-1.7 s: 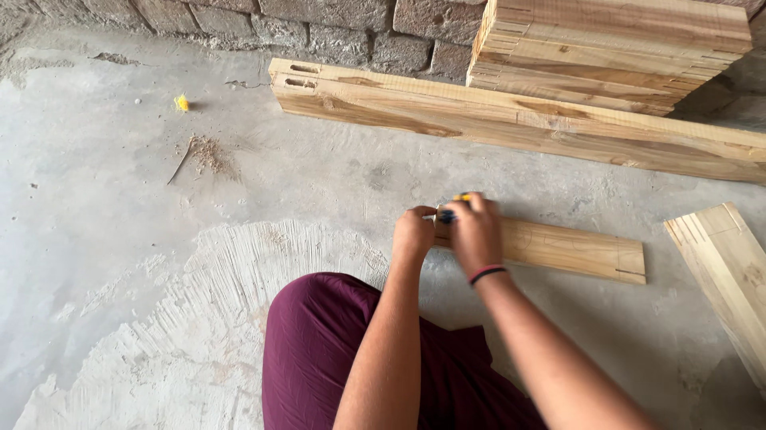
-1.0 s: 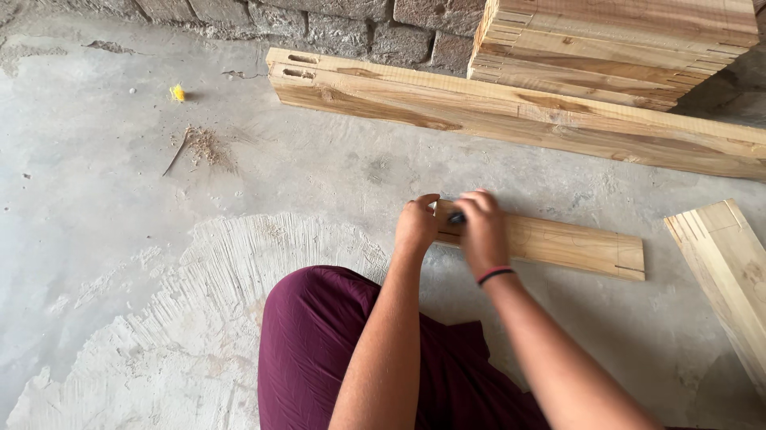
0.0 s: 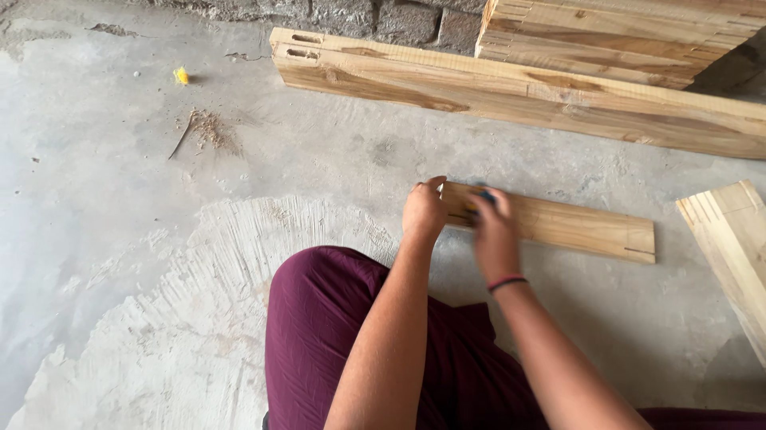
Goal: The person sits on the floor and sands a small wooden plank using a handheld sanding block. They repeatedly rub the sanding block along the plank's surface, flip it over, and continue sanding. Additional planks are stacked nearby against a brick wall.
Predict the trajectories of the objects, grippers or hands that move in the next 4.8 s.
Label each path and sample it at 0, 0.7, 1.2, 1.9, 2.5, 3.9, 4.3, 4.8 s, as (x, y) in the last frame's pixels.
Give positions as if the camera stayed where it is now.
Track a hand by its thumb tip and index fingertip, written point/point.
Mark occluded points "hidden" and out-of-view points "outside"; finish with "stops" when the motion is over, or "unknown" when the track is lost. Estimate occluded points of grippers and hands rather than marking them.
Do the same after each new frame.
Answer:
short slotted wooden plank: (546, 222) (537, 222) (549, 229) (558, 235) (549, 236) (570, 238) (561, 233) (548, 224)
blue and yellow sanding pad: (482, 199) (572, 210) (516, 203) (639, 225) (547, 234) (631, 242) (584, 219) (652, 215)
left hand: (439, 195)/(441, 177) (511, 235)/(492, 187) (502, 226)/(498, 184) (520, 248)/(498, 194) (515, 254)/(491, 195) (529, 254)/(535, 228) (527, 244)/(525, 217) (459, 226)/(456, 201)
right hand: (486, 222)/(472, 196) (569, 229)/(564, 204) (517, 217)/(515, 197) (627, 235)/(630, 216) (539, 256)/(539, 229) (628, 256)/(638, 231) (582, 234)/(576, 211) (651, 235)/(649, 209)

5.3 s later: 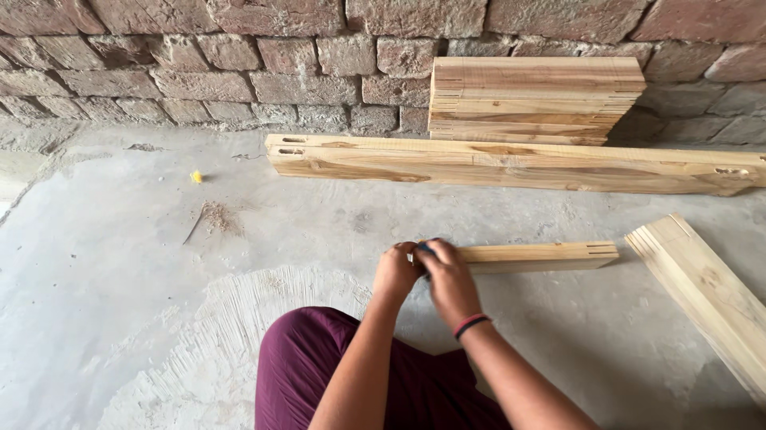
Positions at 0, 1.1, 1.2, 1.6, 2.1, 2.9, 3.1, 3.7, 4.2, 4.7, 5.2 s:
blue and yellow sanding pad: (424, 252) (583, 237) (605, 240) (614, 247) (616, 257) (602, 278) (591, 256) (461, 274) (474, 231) (473, 232) (459, 254)
left hand: (420, 264)/(416, 246) (424, 270)/(416, 246) (426, 267)/(416, 247) (409, 242)/(420, 245) (410, 247)/(414, 246) (406, 257)/(408, 245) (409, 254)/(407, 240) (456, 260)/(462, 251) (464, 228)/(463, 211) (473, 237)/(468, 218) (421, 256)/(427, 241)
right hand: (440, 266)/(420, 248) (588, 254)/(583, 239) (605, 246)/(604, 233) (609, 245)/(614, 236) (612, 263)/(614, 249) (601, 279)/(594, 270) (591, 261)/(588, 248) (463, 290)/(465, 243) (436, 326)/(415, 322) (500, 272)/(503, 249) (457, 264)/(450, 253)

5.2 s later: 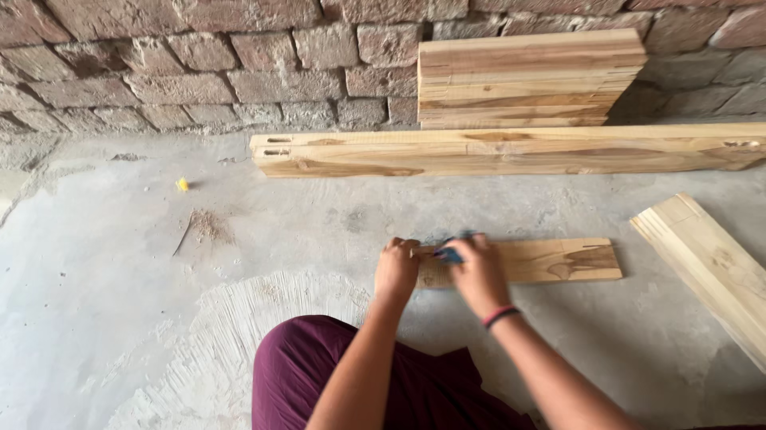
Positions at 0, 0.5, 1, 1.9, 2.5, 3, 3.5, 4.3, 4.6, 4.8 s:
blue and yellow sanding pad: (455, 250) (459, 253) (485, 259) (455, 246) (437, 257) (428, 261) (436, 247) (455, 288) (441, 246) (435, 240)
left hand: (416, 254)/(421, 238) (425, 258)/(424, 244) (476, 262)/(474, 247) (432, 277)/(426, 245) (435, 283)/(411, 239) (430, 278)/(411, 238) (433, 278)/(414, 227) (435, 280)/(413, 226) (433, 276)/(414, 229) (429, 267)/(415, 226)
right hand: (454, 260)/(446, 249) (474, 270)/(454, 259) (484, 268)/(487, 251) (444, 265)/(444, 239) (444, 259)/(432, 241) (441, 280)/(421, 263) (449, 246)/(435, 226) (471, 287)/(449, 268) (453, 244)/(437, 226) (436, 260)/(426, 238)

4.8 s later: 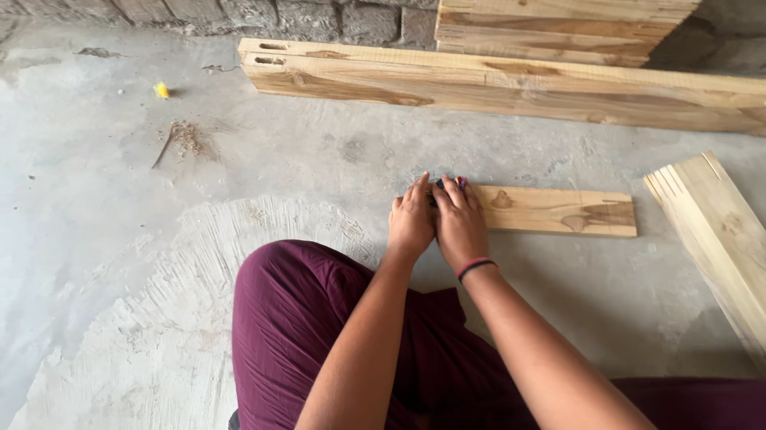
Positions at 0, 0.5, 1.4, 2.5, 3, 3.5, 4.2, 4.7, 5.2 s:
short slotted wooden plank: (530, 210) (527, 212) (529, 214) (593, 232) (593, 232) (593, 232) (545, 217) stops
blue and yellow sanding pad: (446, 189) (453, 231) (468, 203) (555, 198) (582, 165) (554, 213) (464, 197) (537, 209) (464, 229)
left hand: (433, 218)/(424, 172) (431, 226)/(425, 177) (440, 238)/(426, 180) (567, 232)/(549, 173) (589, 157)/(598, 128) (523, 251)/(525, 177) (446, 248)/(437, 195) (446, 246)/(438, 190) (433, 245)/(440, 186)
right hand: (443, 210)/(437, 186) (466, 246)/(449, 231) (471, 208)/(466, 191) (572, 189)/(586, 163) (639, 179)/(663, 138) (559, 200)/(563, 179) (462, 206)/(463, 185) (533, 215)/(534, 193) (460, 242)/(457, 216)

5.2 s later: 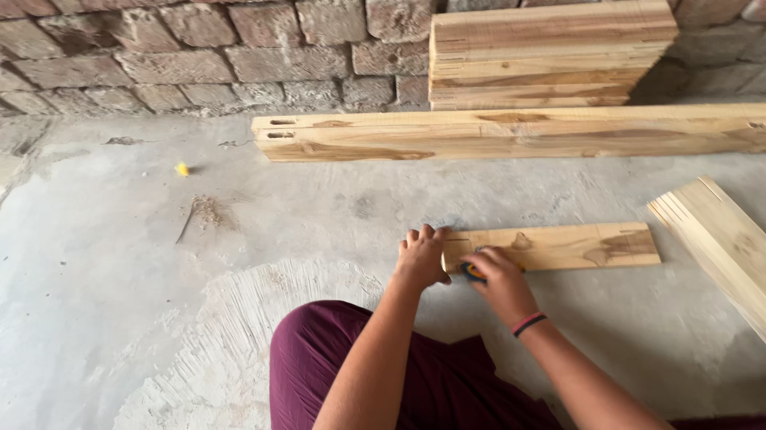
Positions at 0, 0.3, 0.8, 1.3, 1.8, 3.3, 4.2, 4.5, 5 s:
blue and yellow sanding pad: (475, 269) (461, 239) (476, 284) (467, 258) (469, 251) (463, 271) (527, 253) (594, 244) (566, 234)
left hand: (448, 287)/(447, 229) (449, 285)/(448, 229) (446, 283)/(446, 229) (451, 287)/(447, 230) (450, 289)/(443, 231) (449, 286)/(439, 230) (454, 288)/(443, 232) (471, 297)/(464, 225) (507, 278)/(499, 230)
right hand: (473, 282)/(467, 257) (451, 247)/(453, 227) (476, 286)/(464, 265) (463, 277)/(461, 238) (478, 264)/(463, 240) (461, 258)/(470, 245) (532, 249)/(524, 229) (590, 244)/(589, 224) (567, 254)/(551, 231)

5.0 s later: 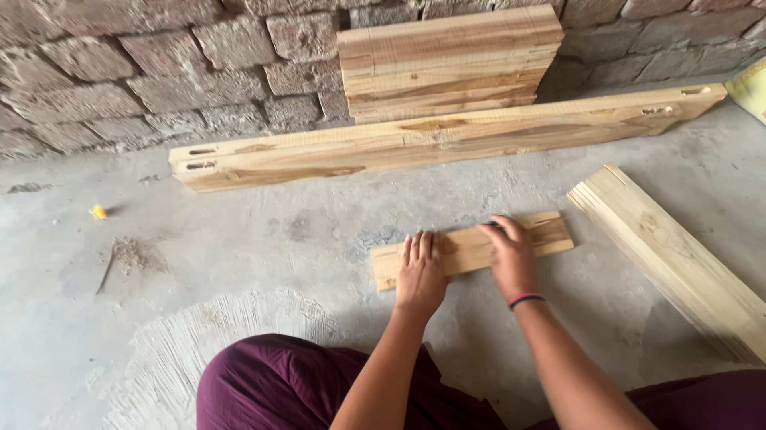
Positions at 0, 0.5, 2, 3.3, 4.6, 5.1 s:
short slotted wooden plank: (474, 250) (472, 254) (491, 270) (487, 249) (478, 246) (482, 251)
blue and yellow sanding pad: (494, 227) (504, 227) (520, 266) (538, 212) (511, 222) (484, 228)
left hand: (447, 276)/(434, 231) (450, 285)/(433, 235) (452, 290)/(455, 266) (448, 280)/(432, 261) (388, 310)/(381, 273) (413, 291)/(397, 268)
right hand: (498, 245)/(481, 226) (504, 238)/(494, 227) (529, 264)/(538, 243) (537, 214)/(535, 199) (508, 224)/(504, 210) (489, 232)/(484, 217)

